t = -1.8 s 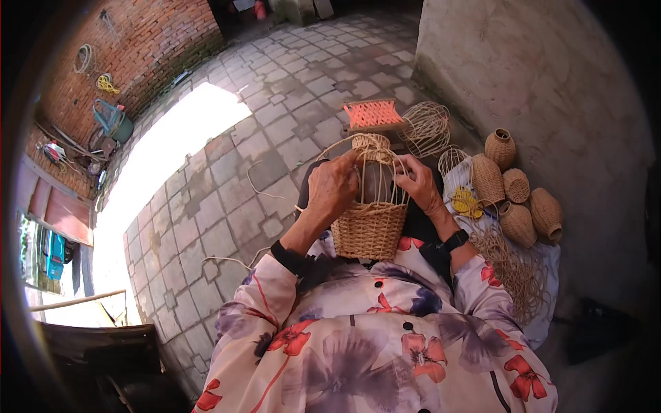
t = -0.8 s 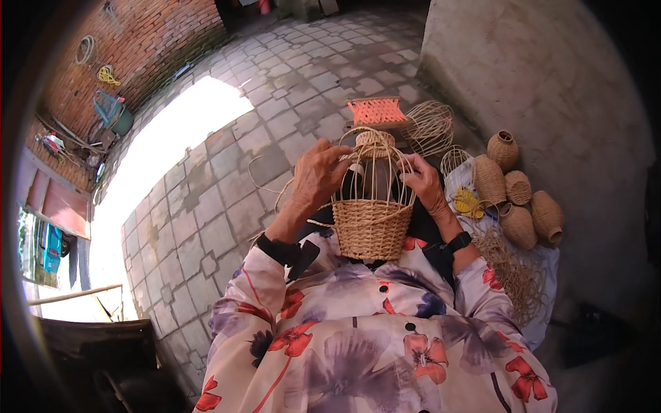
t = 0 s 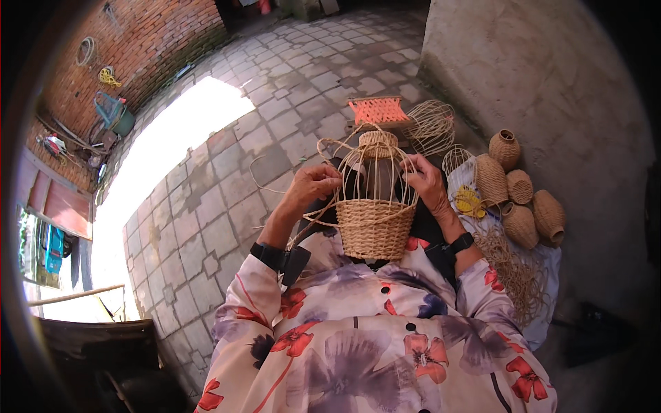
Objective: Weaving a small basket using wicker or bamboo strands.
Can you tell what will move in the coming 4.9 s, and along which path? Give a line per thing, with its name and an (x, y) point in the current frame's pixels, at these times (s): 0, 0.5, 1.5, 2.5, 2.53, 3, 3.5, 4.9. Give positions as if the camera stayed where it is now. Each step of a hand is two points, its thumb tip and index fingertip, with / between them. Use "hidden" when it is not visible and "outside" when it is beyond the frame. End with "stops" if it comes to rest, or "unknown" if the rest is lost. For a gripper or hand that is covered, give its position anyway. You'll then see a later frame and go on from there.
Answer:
long wicker weaving strand: (336, 170) (356, 163) (333, 171) (330, 168) (328, 166) (258, 194) (243, 228) (302, 193)
left hand: (332, 182)/(334, 182) (357, 178)/(362, 169) (339, 160)/(340, 147) (338, 165)/(339, 156) (338, 167)/(339, 161) (226, 214)/(225, 222) (174, 295)/(172, 290) (283, 190)/(279, 193)
right hand: (406, 174)/(405, 166) (401, 167)/(404, 154) (399, 180)/(405, 153) (397, 179)/(404, 154) (393, 180)/(400, 155) (392, 179)/(401, 154) (409, 179)/(415, 156) (406, 179)/(410, 159)

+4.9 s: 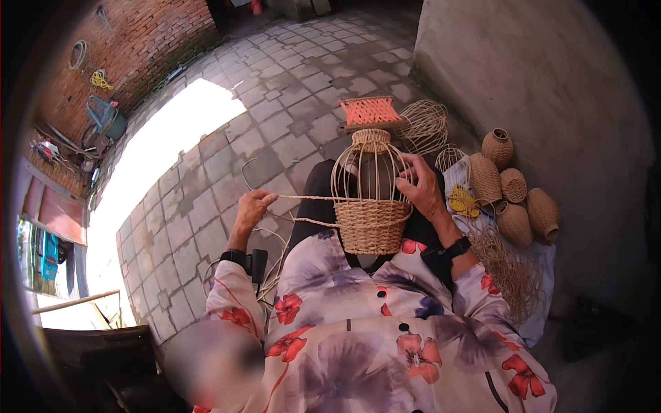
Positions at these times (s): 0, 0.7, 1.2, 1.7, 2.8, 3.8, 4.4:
long wicker weaving strand: (294, 196) (322, 184) (328, 158) (332, 153) (354, 185) (366, 168) (277, 211)
left hand: (275, 193)/(270, 196) (317, 173)/(319, 180) (337, 176)/(337, 169) (336, 177)/(335, 160) (348, 194)/(345, 193) (361, 167)/(358, 153) (232, 238)/(226, 235)
right hand: (399, 181)/(403, 160) (398, 179)/(401, 163) (397, 180)/(401, 160) (398, 179)/(407, 146) (396, 166)/(403, 151) (388, 173)/(396, 151) (392, 172)/(399, 152)

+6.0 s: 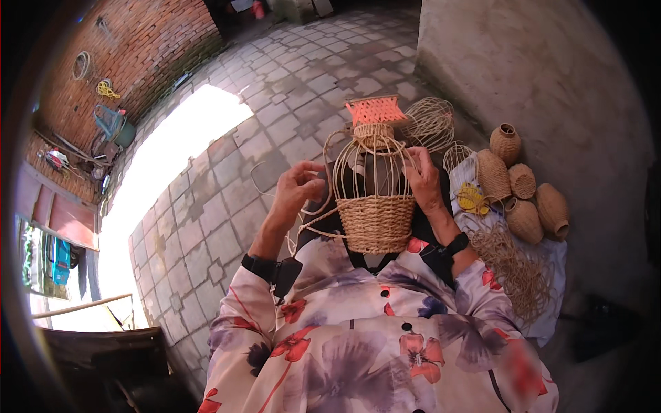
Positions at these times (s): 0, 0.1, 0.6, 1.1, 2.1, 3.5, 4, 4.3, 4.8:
long wicker weaving strand: (327, 170) (322, 162) (334, 151) (348, 161) (236, 231) (322, 199) (319, 193) (342, 183) (342, 171)
left hand: (323, 181)/(323, 172) (318, 181)/(318, 174) (323, 163)/(322, 156) (349, 181)/(347, 175) (179, 266)/(179, 264) (307, 196)/(305, 204) (306, 185)/(306, 193) (345, 173)/(343, 172) (338, 184)/(335, 167)
right hand: (404, 165)/(406, 152) (406, 164)/(408, 152) (403, 165)/(405, 154) (407, 164)/(416, 153) (405, 173)/(418, 151) (398, 173)/(407, 149) (376, 159)/(388, 139) (384, 165)/(394, 143) (391, 170)/(398, 148)

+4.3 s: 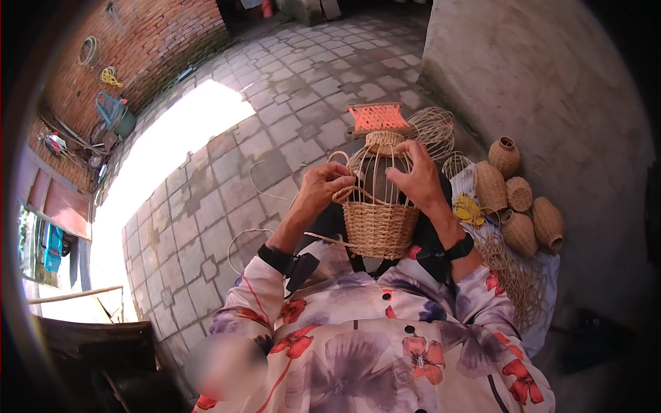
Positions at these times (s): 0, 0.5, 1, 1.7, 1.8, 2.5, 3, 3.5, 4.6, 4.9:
long wicker weaving strand: (348, 187) (349, 175) (322, 176) (360, 178) (364, 188) (339, 186) (318, 196) (354, 175) (306, 180) (348, 171)
left hand: (352, 177)/(350, 176) (344, 187)/(342, 170) (299, 184)/(305, 191) (355, 183)/(357, 181) (363, 189)/(364, 182) (318, 190)/(321, 177) (297, 182)/(306, 187) (357, 187)/(358, 181) (288, 189)/(280, 178) (342, 179)/(341, 164)
right hand: (391, 172)/(402, 151) (397, 177)/(405, 156) (403, 178)/(412, 150) (414, 182)/(422, 158) (414, 183)/(420, 160) (401, 181)/(408, 154) (405, 183)/(413, 155) (408, 184)/(415, 158) (398, 187)/(411, 151) (398, 186)/(411, 153)

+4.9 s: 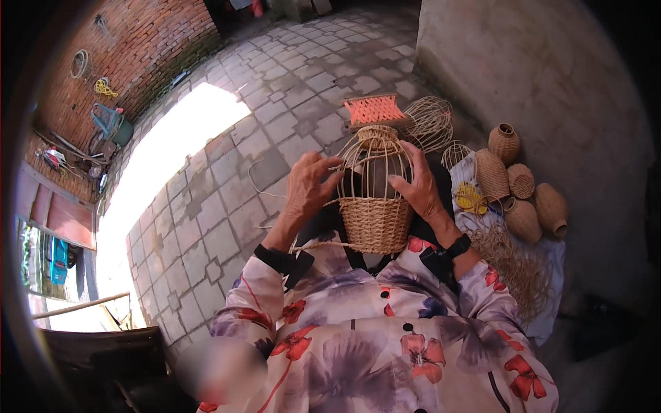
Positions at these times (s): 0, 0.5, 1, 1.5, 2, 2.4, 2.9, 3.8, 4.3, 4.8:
partly woven wicker basket: (375, 197) (376, 197) (374, 197) (375, 196) (375, 197) (374, 198) (376, 200) (394, 177) (381, 198) (379, 198)
long wicker weaving strand: (340, 166) (293, 174) (338, 168) (280, 220) (274, 206) (310, 215) (346, 197) (363, 195) (362, 135) (375, 152)
left hand: (334, 174)/(332, 159) (267, 189)/(264, 186) (334, 171)/(335, 169) (235, 217)/(230, 208) (246, 221)/(244, 220) (304, 197)/(305, 193) (348, 200)/(343, 199) (345, 179)/(346, 188) (369, 172)/(368, 171) (376, 166)/(373, 165)
right hand: (392, 178)/(403, 143) (391, 178)/(406, 142) (390, 178)/(405, 143) (390, 176)/(405, 144) (391, 175)/(405, 145) (370, 164)/(392, 133) (380, 168)/(397, 142) (419, 159)/(439, 135) (399, 171)/(414, 149) (398, 173)/(412, 153)

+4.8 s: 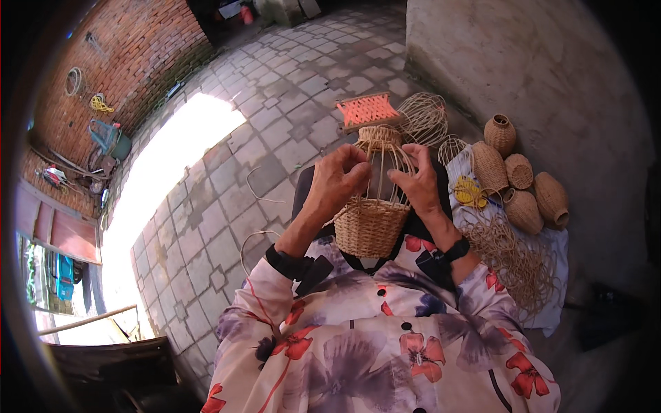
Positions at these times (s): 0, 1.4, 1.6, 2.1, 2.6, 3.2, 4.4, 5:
long wicker weaving strand: (366, 153) (310, 158) (347, 171) (331, 181) (317, 181) (331, 180) (319, 187) (294, 226)
left hand: (367, 166)/(365, 165) (307, 177)/(314, 178) (340, 177)/(344, 175) (313, 189)/(312, 186) (301, 187)/(313, 195) (321, 189)/(320, 198) (303, 199)/(297, 191) (271, 194)/(262, 188)

